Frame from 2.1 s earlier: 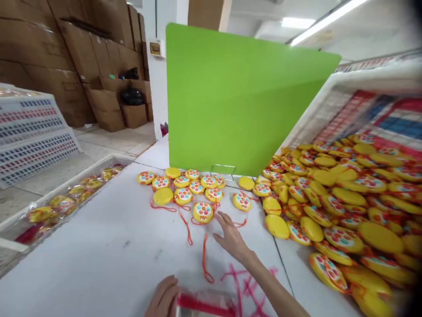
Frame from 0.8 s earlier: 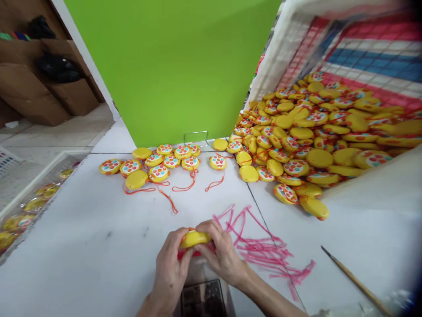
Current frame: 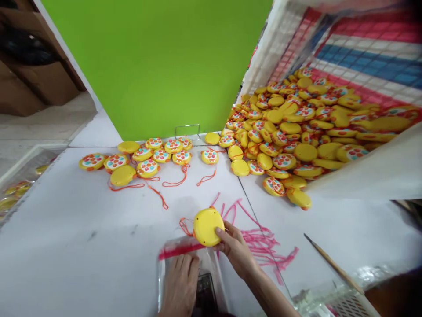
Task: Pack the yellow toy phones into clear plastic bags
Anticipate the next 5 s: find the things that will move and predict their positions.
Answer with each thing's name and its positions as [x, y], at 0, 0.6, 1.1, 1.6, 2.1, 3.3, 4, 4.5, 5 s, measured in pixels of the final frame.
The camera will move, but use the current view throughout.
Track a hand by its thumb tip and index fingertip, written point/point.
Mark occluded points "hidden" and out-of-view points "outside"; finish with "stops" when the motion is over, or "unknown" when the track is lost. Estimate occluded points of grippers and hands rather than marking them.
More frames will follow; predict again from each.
yellow toy phone: [208, 227] [216, 277] [193, 254] [193, 264] [196, 303] [203, 292] [188, 281] hidden hidden
clear plastic bag: [191, 277] [191, 277] [191, 277] [191, 294] [193, 298] [199, 286] [188, 274] hidden hidden
yellow toy phone: [182, 157] [182, 157] [182, 157] [182, 157] [182, 157] [182, 157] [182, 157] [179, 158] [181, 177]
left hand: [193, 266]/[199, 259] [193, 269]/[198, 255] [189, 282]/[196, 284] [174, 260]/[176, 267] [182, 262]/[190, 262] [177, 263]/[178, 267] [156, 265]/[146, 277] unknown
right hand: [215, 227]/[212, 222] [224, 270]/[216, 259] [204, 263]/[196, 244] [208, 259]/[195, 244] [186, 260]/[183, 262] [214, 250]/[214, 250] [222, 220]/[212, 223] [181, 159]/[180, 152] [184, 172]/[182, 161]

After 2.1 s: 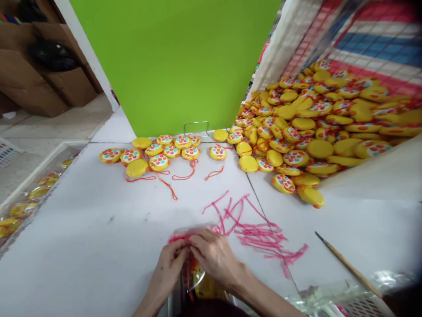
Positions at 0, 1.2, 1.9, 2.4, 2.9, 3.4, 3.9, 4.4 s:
yellow toy phone: [203, 282] [209, 274] [196, 263] hidden hidden hidden hidden hidden
clear plastic bag: [200, 277] [206, 269] [196, 257] hidden hidden hidden hidden hidden
yellow toy phone: [191, 152] [191, 152] [191, 152] [188, 153] [190, 171] [180, 195] [187, 216] [191, 224]
left hand: [191, 246]/[198, 247] [186, 247]/[186, 251] [167, 247]/[157, 257] unknown
right hand: [194, 245]/[191, 247] [221, 239]/[220, 239] [229, 212]/[219, 214] [190, 154]/[189, 147] [193, 167]/[191, 156] [188, 195]/[191, 196] [184, 214]/[183, 200] [188, 215]/[188, 207]

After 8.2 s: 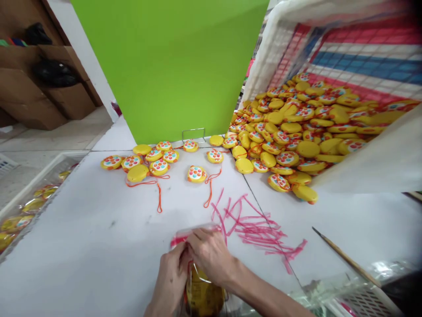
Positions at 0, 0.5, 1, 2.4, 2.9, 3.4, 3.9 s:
yellow toy phone: [204, 289] [205, 278] [205, 277] hidden hidden hidden hidden
yellow toy phone: [196, 173] [196, 173] [196, 173] [191, 203] [212, 224] [208, 231] [204, 243]
clear plastic bag: hidden hidden hidden [203, 260] [203, 260] [203, 260] [202, 273]
left hand: [191, 248]/[197, 252] [184, 245]/[184, 251] [184, 248]/[184, 250] [195, 254]/[202, 247] [196, 256]/[195, 241] [198, 256]/[205, 255] [175, 251]/[176, 251]
right hand: [193, 246]/[191, 249] [283, 229]/[284, 236] [215, 243]/[215, 242] [197, 207]/[189, 194] [217, 228]/[216, 216] [218, 237]/[211, 226] [217, 245]/[208, 229]

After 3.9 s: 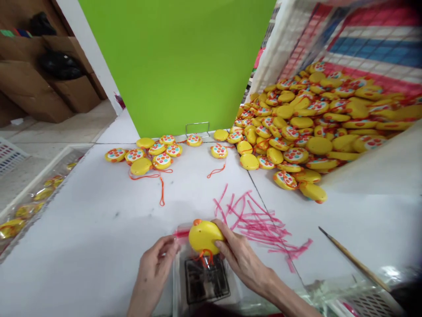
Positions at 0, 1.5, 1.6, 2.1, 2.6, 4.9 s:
yellow toy phone: [206, 238] [212, 280] [212, 279] [212, 278] [211, 279] hidden
left hand: [176, 244]/[178, 244] [186, 249]/[187, 252] [186, 249]/[187, 252] [187, 248]/[184, 247] [189, 252]/[180, 263] [124, 152]/[119, 149]
right hand: [219, 241]/[210, 224] [282, 228]/[282, 234] [267, 229]/[258, 231] [219, 240]/[221, 243] [240, 243]/[232, 245] [200, 172]/[195, 167]

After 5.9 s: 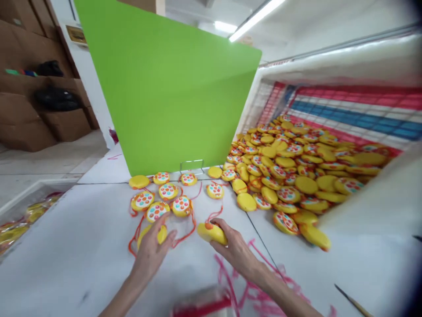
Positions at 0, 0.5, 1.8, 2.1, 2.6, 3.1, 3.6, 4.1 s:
yellow toy phone: [212, 232] outside outside outside outside outside outside outside
clear plastic bag: [203, 306] [203, 306] [203, 306] [203, 306] [203, 306] outside outside outside
left hand: [172, 229]/[168, 212] outside outside outside outside outside outside outside
right hand: [214, 242]/[209, 225] outside outside outside outside outside outside outside

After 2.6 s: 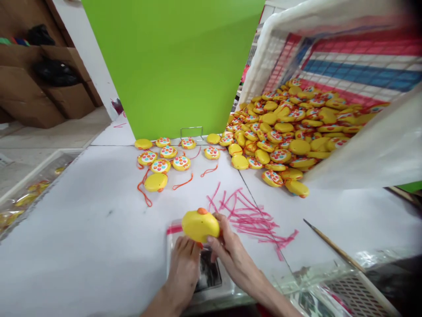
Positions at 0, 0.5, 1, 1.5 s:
yellow toy phone: [200, 226] [207, 237] [216, 287] [211, 286]
clear plastic bag: [201, 262] [197, 267] [208, 277] [206, 278]
left hand: [198, 248]/[205, 246] [171, 242]/[172, 238] [192, 236]/[193, 244] [196, 246]/[198, 258]
right hand: [210, 236]/[207, 217] [219, 238]/[210, 221] [211, 251]/[218, 262] [194, 245]/[193, 250]

